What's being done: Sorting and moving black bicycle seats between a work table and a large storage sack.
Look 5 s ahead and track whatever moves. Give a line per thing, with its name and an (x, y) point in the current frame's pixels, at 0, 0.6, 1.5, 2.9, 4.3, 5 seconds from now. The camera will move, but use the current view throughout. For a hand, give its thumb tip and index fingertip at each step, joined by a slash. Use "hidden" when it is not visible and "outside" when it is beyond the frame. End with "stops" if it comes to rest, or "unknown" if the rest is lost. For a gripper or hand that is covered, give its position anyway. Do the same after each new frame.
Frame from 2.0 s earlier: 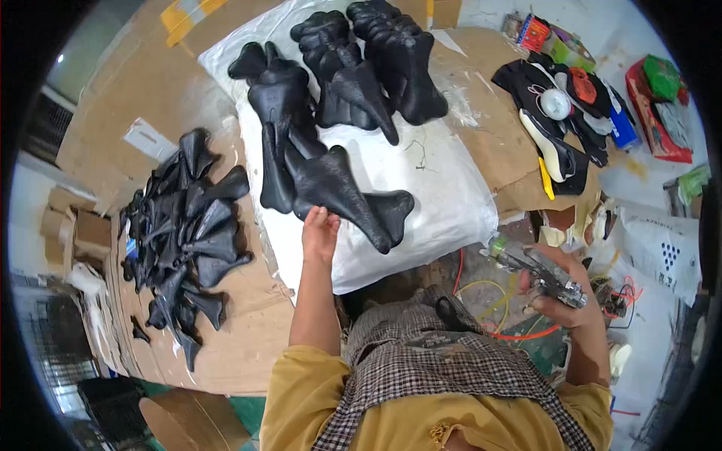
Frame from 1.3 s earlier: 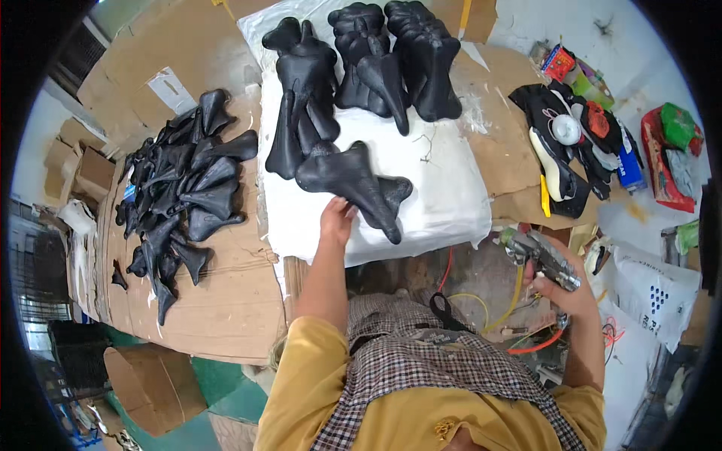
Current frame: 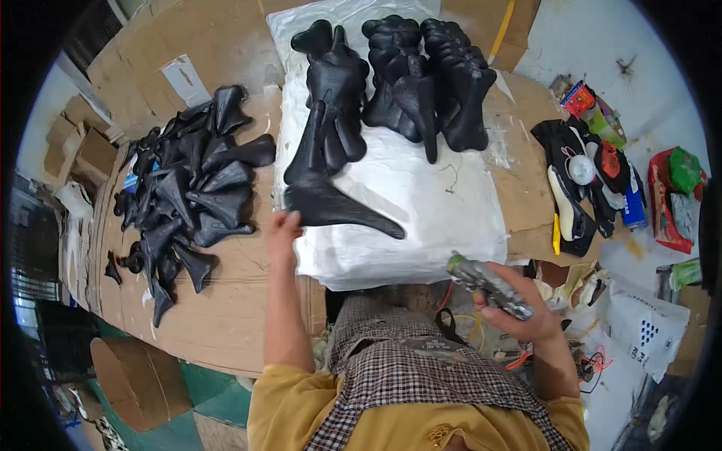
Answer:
metal spray gun with green collar: (490, 285) (391, 242) (411, 170) (391, 177) (361, 195) (368, 189)
black bicycle seat: (336, 81) (336, 81) (336, 81) (329, 162) hidden hidden
black bicycle seat: hidden hidden hidden hidden (286, 120) (278, 137)
left hand: (292, 214)/(288, 216) (237, 165)/(237, 160) (198, 140)/(199, 141) (312, 143)/(313, 135) (275, 93)/(279, 79) (254, 147)/(263, 137)
right hand: (486, 313)/(482, 268) (384, 274)/(393, 217) (361, 199)/(425, 164) (352, 205)/(400, 171) (340, 223)/(362, 182) (350, 209)/(374, 177)

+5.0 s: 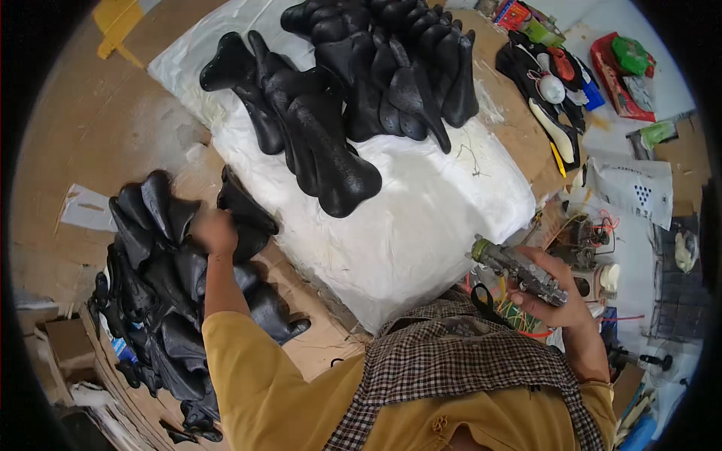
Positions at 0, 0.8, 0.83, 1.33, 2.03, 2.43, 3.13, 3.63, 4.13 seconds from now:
metal spray gun with green collar: (519, 271) (487, 268) (487, 270) (563, 272) (558, 229) (533, 239) (525, 242) (520, 246) (568, 167)
black bicycle seat: (244, 203) (212, 188) (203, 196) hidden hidden hidden hidden hidden hidden
black bicycle seat: (338, 169) (338, 169) (338, 169) (351, 217) hidden hidden hidden hidden hidden
black bicycle seat: hidden hidden hidden (338, 163) (354, 174) (169, 244) hidden hidden hidden
black bicycle seat: hidden hidden hidden hidden hidden (368, 123) (342, 103) hidden hidden
black bicycle seat: hidden hidden hidden hidden hidden hidden hidden (309, 160) (271, 208)
left hand: (226, 231)/(228, 213) (208, 223)/(209, 214) (206, 220)/(206, 212) (323, 233)/(325, 213) (330, 190)/(327, 189) (183, 269)/(184, 249) (275, 144)/(267, 134) (273, 169)/(269, 156) (262, 225)/(254, 205)
right hand: (515, 299)/(512, 252) (485, 302)/(477, 249) (485, 302)/(477, 250) (558, 310)/(554, 253) (563, 259)/(547, 212) (536, 259)/(525, 223) (528, 267)/(515, 230) (525, 274)/(514, 226) (563, 201)/(552, 155)

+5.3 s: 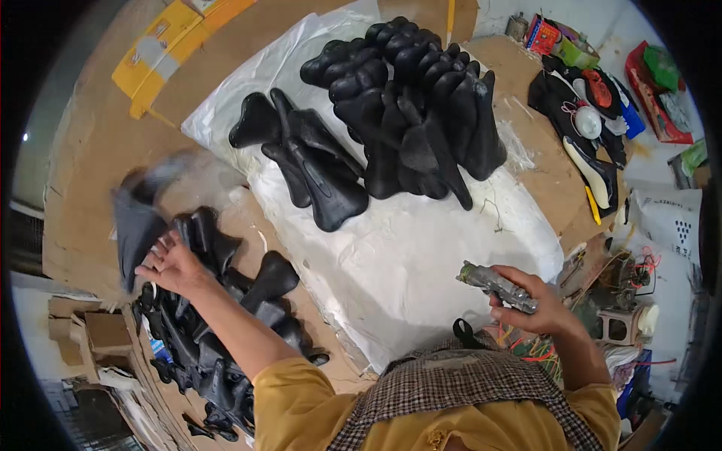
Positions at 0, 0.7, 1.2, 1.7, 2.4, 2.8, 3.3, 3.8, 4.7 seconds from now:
metal spray gun with green collar: (499, 286) (503, 235) (544, 279) (525, 268) (507, 249) (501, 245) (508, 173) (519, 169) (473, 197)
black bicycle seat: (329, 189) (329, 189) (286, 199) (298, 213) (199, 236) hidden hidden hidden hidden
black bicycle seat: hidden hidden (316, 195) (316, 195) (316, 195) (319, 183) (270, 206) hidden hidden
black bicycle seat: (255, 122) (280, 94) (247, 125) stops
left hand: (152, 253)/(157, 237) (265, 98)/(260, 96) (251, 202)/(243, 200) (269, 215)/(262, 208) (198, 267)/(204, 255) (298, 200)/(287, 193) (275, 223)/(267, 208) (299, 150)/(294, 149) (214, 180)/(204, 178)
right hand: (497, 313)/(490, 272) (503, 270)/(494, 222) (529, 326)/(529, 250) (514, 303)/(515, 249) (502, 281)/(497, 235) (496, 284)/(487, 224) (496, 208)/(493, 159) (513, 208)/(506, 157) (469, 228)/(463, 184)

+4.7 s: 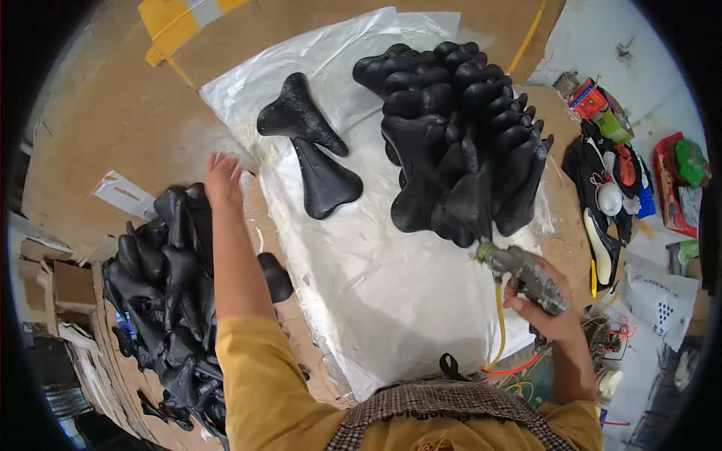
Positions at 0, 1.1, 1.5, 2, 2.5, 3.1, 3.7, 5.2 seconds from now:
metal spray gun with green collar: (523, 275) (494, 297) (515, 334) (589, 374) (619, 346) (620, 318) (609, 309) (620, 308)
black bicycle seat: (298, 115) (317, 160) (129, 253) hidden hidden hidden hidden hidden
black bicycle seat: (326, 183) (316, 199) hidden hidden hidden hidden hidden hidden
black bicycle seat: (469, 203) (469, 203) (469, 203) (469, 203) (470, 203) (542, 184) (560, 221) hidden
left hand: (224, 161)/(212, 154) (288, 164)/(283, 157) (128, 277)/(132, 270) (321, 234)/(319, 223) (436, 203)/(432, 188) (509, 193)/(508, 181) (539, 217)/(536, 210) (479, 212)/(482, 199)
right hand: (512, 305)/(516, 257) (486, 324)/(486, 283) (509, 361)/(511, 317) (576, 392)/(590, 361) (609, 360)/(619, 332) (615, 335)/(618, 307) (606, 327)/(607, 298) (614, 325)/(617, 299)

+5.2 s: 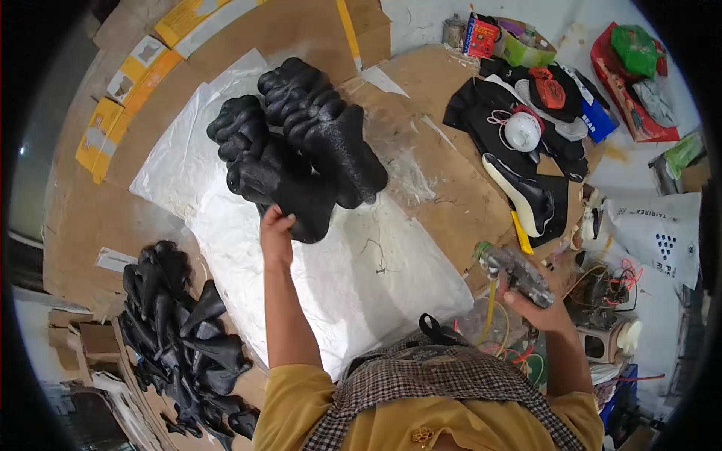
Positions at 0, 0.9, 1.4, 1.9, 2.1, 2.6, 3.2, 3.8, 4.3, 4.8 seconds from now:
metal spray gun with green collar: (516, 273) (514, 258) (493, 274) (448, 282) (426, 282) (404, 277) (448, 269) (457, 282) (481, 270) (482, 273)
black bicycle seat: (289, 196) (316, 212) (361, 196) (115, 321) hidden hidden hidden hidden hidden hidden
black bicycle seat: hidden hidden hidden (291, 254) (291, 254) (122, 282) hidden hidden hidden hidden
black bicycle seat: hidden hidden hidden (270, 187) (270, 187) (270, 187) (270, 187) (270, 187) (267, 194) (321, 149)
left hand: (294, 213)/(293, 201) (278, 222)/(280, 197) (348, 180)/(342, 171) (120, 349)/(121, 345) (253, 286)/(244, 276) (135, 307)/(137, 295) (363, 246)/(353, 251) (259, 279)/(258, 276) (248, 201)/(240, 191) (286, 148)/(285, 134)
right hand: (505, 300)/(507, 262) (510, 282)/(506, 244) (487, 296)/(487, 263) (441, 306)/(433, 266) (425, 305)/(417, 267) (403, 301)/(397, 264) (443, 292)/(445, 257) (454, 309)/(448, 267) (473, 295)/(476, 253) (475, 298)/(476, 260)

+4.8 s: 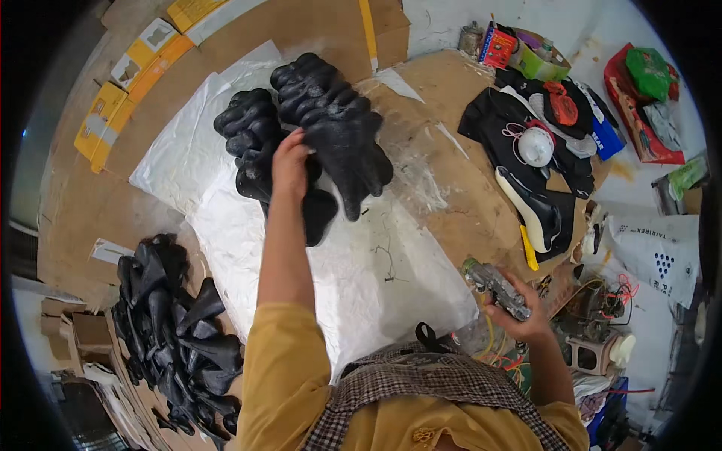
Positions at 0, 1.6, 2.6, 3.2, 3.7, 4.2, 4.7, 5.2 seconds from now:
metal spray gun with green collar: (498, 289) (528, 284) (494, 280) (489, 291) (531, 273) (506, 279) (523, 244) (481, 280)
black bicycle seat: (314, 212) (343, 158) (328, 150) (135, 297) hidden hidden hidden hidden
black bicycle seat: hidden hidden hidden (257, 198) (282, 186) (364, 149) (347, 142) hidden
black bicycle seat: hidden hidden hidden hidden hidden (282, 155) (268, 184) (336, 159)
left hand: (308, 148)/(308, 133) (334, 170)/(330, 158) (323, 146)/(317, 133) (177, 243)/(179, 235) (248, 186)/(244, 178) (350, 152)/(344, 140) (244, 193)/(241, 167) (304, 158)/(306, 139)
right hand: (489, 312)/(493, 275) (515, 312)/(521, 272) (486, 304)/(487, 267) (472, 324)/(474, 270) (514, 302)/(523, 252) (497, 303)/(499, 265) (506, 273)/(511, 230) (474, 304)/(475, 266)

